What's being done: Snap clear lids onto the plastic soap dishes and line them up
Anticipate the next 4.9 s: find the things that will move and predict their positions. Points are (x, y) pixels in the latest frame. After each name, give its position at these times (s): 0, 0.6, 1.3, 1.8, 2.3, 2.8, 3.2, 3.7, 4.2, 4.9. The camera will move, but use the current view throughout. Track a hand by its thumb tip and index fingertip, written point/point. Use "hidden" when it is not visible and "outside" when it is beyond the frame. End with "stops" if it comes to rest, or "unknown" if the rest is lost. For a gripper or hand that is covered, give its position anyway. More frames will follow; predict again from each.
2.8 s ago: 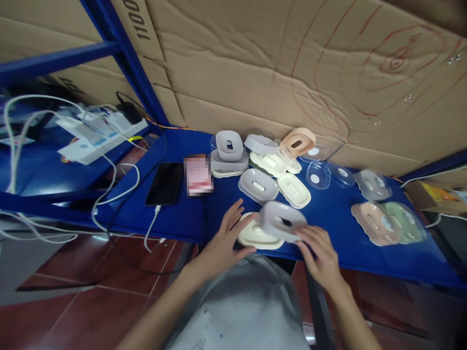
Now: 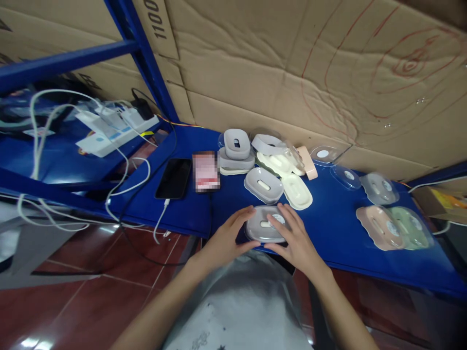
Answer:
gray soap dish tray: (266, 225) (340, 200) (350, 202) stops
clear plastic lid: (266, 223) (340, 199) (351, 200) stops
pink soap dish tray: (305, 162) (305, 162) (318, 182) (303, 191) (285, 234) (274, 228) (272, 230) (269, 228) (260, 231) (342, 225)
cream soap dish base: (297, 192) (297, 192) (297, 192) (295, 196) (267, 247) (268, 245) hidden hidden hidden hidden
clear plastic lid: hidden hidden hidden hidden hidden hidden (322, 164) (311, 188) (260, 230) (344, 223)
left hand: (257, 243)/(257, 211) (254, 235)/(261, 222) (254, 234)/(260, 225) (254, 235)/(261, 227) (263, 255)/(272, 227) (259, 245)/(265, 230) (259, 247)/(264, 231) (255, 243)/(259, 211) (256, 244)/(259, 212) (253, 237)/(261, 222)
right hand: (266, 244)/(266, 215) (326, 199)/(335, 180) (317, 200)/(316, 192) (304, 207)/(299, 196) (291, 256)/(280, 237) (284, 246)/(270, 232) (302, 179)/(306, 162) (313, 202)/(319, 182) (279, 245)/(274, 228) (346, 231)/(352, 213)

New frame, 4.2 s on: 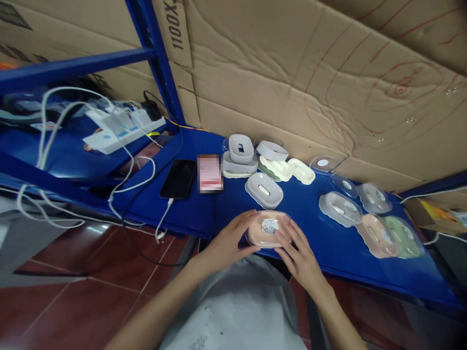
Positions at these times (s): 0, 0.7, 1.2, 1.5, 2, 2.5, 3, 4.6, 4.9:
pink soap dish tray: (267, 230) (341, 227) stops
clear plastic lid: (268, 228) (345, 225) stops
cream soap dish base: (301, 172) (301, 172) (302, 171) (301, 195) (278, 225) (272, 230) hidden hidden hidden
gray soap dish tray: (272, 151) (272, 151) (272, 151) (272, 151) (272, 151) (282, 148) (274, 227) stops
left hand: (257, 246)/(261, 214) (254, 240)/(263, 225) (255, 239)/(262, 228) (255, 238)/(263, 224) (259, 244)/(269, 232) (258, 244)/(263, 240) (259, 246)/(269, 231) (257, 243)/(265, 234) (257, 242)/(263, 222)
right hand: (279, 249)/(276, 231) (343, 236)/(349, 219) (300, 184)/(299, 178) (300, 208)/(302, 210) (282, 224)/(273, 221) (288, 161)/(285, 154) (273, 249)/(262, 234) (339, 182)/(344, 175) (339, 203)/(348, 180)

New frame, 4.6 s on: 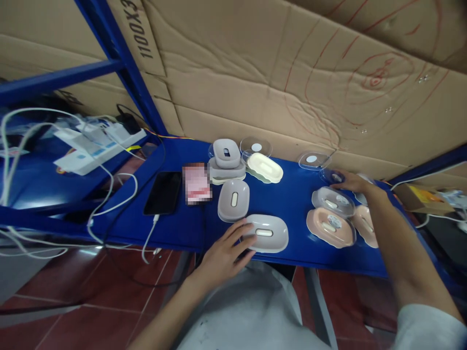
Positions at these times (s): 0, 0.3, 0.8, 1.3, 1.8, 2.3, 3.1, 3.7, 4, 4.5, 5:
gray soap dish tray: (265, 232) (265, 233) (261, 236) (262, 238) (342, 180) (335, 181) stops
clear plastic lid: (333, 177) (337, 189) (261, 234) (261, 236) (342, 178) (336, 179) stops
cream soap dish base: (265, 167) (265, 167) (265, 167) (265, 167) (265, 167) (265, 167) (265, 236) (270, 248) (267, 240) (251, 242) hidden
gray soap dish tray: (233, 199) (233, 199) (233, 199) (233, 199) (233, 199) (233, 199) (233, 199) (254, 199) (273, 190) (270, 228) (264, 233)
left hand: (252, 251)/(259, 241) (251, 251)/(256, 229) (252, 252)/(250, 219) (251, 251)/(252, 222) (245, 245)/(252, 234) (244, 245)/(252, 242) (254, 252)/(260, 245) (257, 259)/(255, 252) (253, 253)/(253, 248) (246, 247)/(248, 221) (249, 248)/(256, 238)
right hand: (330, 178)/(334, 171) (330, 200)/(337, 177) (271, 253)/(260, 230) (273, 251)/(264, 227) (339, 179)/(341, 172) (295, 178)/(294, 166) (274, 241)/(264, 236) (252, 220)/(251, 208) (278, 204)/(273, 196) (273, 255)/(267, 239) (274, 257)/(265, 243)

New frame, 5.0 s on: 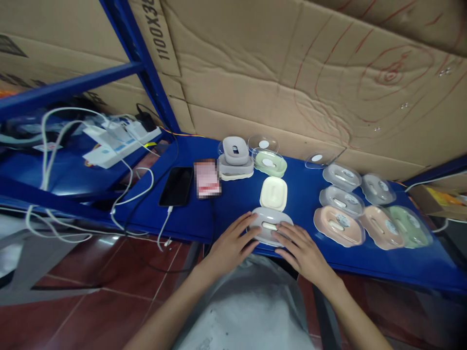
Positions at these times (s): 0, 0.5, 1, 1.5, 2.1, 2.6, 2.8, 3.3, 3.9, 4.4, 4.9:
gray soap dish tray: (271, 227) (272, 227) (268, 229) (274, 239) (274, 232) (274, 233) (273, 232) (311, 187) (312, 176) stops
clear plastic lid: (317, 160) (317, 159) (297, 217) (275, 236) (274, 231) (274, 232) (274, 231) (312, 185) (312, 174) stops
cream soap dish base: (274, 193) (274, 193) (274, 193) (274, 193) (274, 193) (274, 193) (274, 193) (274, 193) (288, 188) (297, 186) (309, 223)
gray soap dish tray: (236, 168) (236, 168) (236, 168) (236, 168) (236, 168) (236, 168) (236, 168) (236, 168) (247, 166) (256, 172) (274, 212)
left hand: (256, 241)/(263, 231) (255, 240)/(262, 231) (258, 244)/(255, 233) (257, 247)/(263, 218) (260, 247)/(265, 219) (261, 246)/(265, 218) (260, 245)/(263, 217) (257, 243)/(265, 222) (241, 176)/(244, 168) (252, 185)/(251, 181) (267, 229)/(271, 226)
right hand: (280, 250)/(272, 236) (318, 161)/(314, 151) (304, 214)/(300, 211) (277, 259)/(270, 239) (274, 255)/(281, 228) (275, 256)/(277, 234) (279, 252)/(282, 228) (302, 192)/(315, 179) (280, 196)/(277, 189) (289, 204)/(285, 197) (294, 242)/(284, 235)

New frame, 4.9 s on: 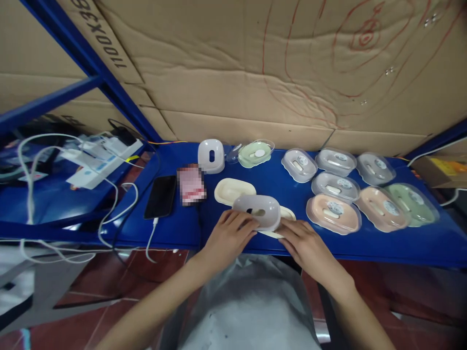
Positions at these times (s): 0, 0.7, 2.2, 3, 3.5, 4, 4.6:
gray soap dish tray: (257, 211) (274, 216) (276, 218) (275, 214) (272, 203) (276, 179) (276, 179)
clear plastic lid: (233, 154) (233, 154) (244, 153) (275, 211) (274, 200) (276, 176) (276, 176)
cream soap dish base: (234, 192) (234, 192) (234, 192) (234, 192) (226, 197) (247, 216) (253, 213)
clear plastic lid: (258, 152) (258, 152) (258, 152) (258, 152) (258, 152) (258, 152) (236, 179)
left hand: (253, 229)/(258, 225) (264, 233)/(271, 225) (241, 164)/(245, 152) (261, 226)/(262, 218) (242, 222)/(241, 217) (250, 189)/(257, 186) (226, 174)/(225, 169)
right hand: (284, 238)/(273, 232) (289, 237)/(281, 220) (287, 234)/(287, 214) (292, 232)/(287, 216) (285, 228)/(281, 213) (265, 229)/(259, 212) (267, 229)/(261, 214)

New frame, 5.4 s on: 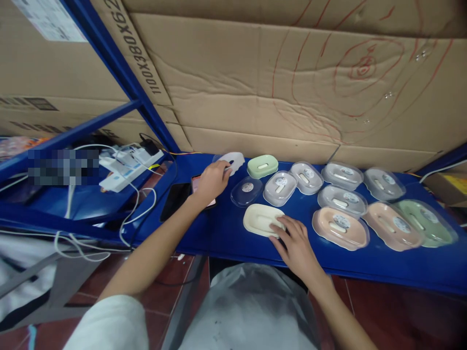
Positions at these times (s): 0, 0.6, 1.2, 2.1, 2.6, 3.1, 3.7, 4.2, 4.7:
gray soap dish tray: (231, 162) (265, 218) (266, 219) (268, 221) (271, 219) (272, 219) (251, 198) (248, 201) (248, 201)
clear plastic lid: (247, 191) (247, 191) (248, 189) (268, 217) (270, 216) (271, 215) (251, 196) (248, 199) (248, 199)
left hand: (231, 172)/(231, 170) (249, 231)/(257, 226) (249, 206)/(252, 199) (261, 235)/(270, 209) (266, 231)/(276, 208) (269, 233)/(276, 209) (246, 198)/(248, 181) (264, 175)/(267, 168) (254, 168)/(255, 164)
right hand: (273, 238)/(270, 228) (275, 238)/(271, 226) (272, 240)/(270, 229) (276, 238)/(273, 218) (278, 234)/(282, 212) (279, 235)/(284, 212) (276, 236)/(277, 213) (276, 236)/(273, 221) (276, 237)/(272, 220)

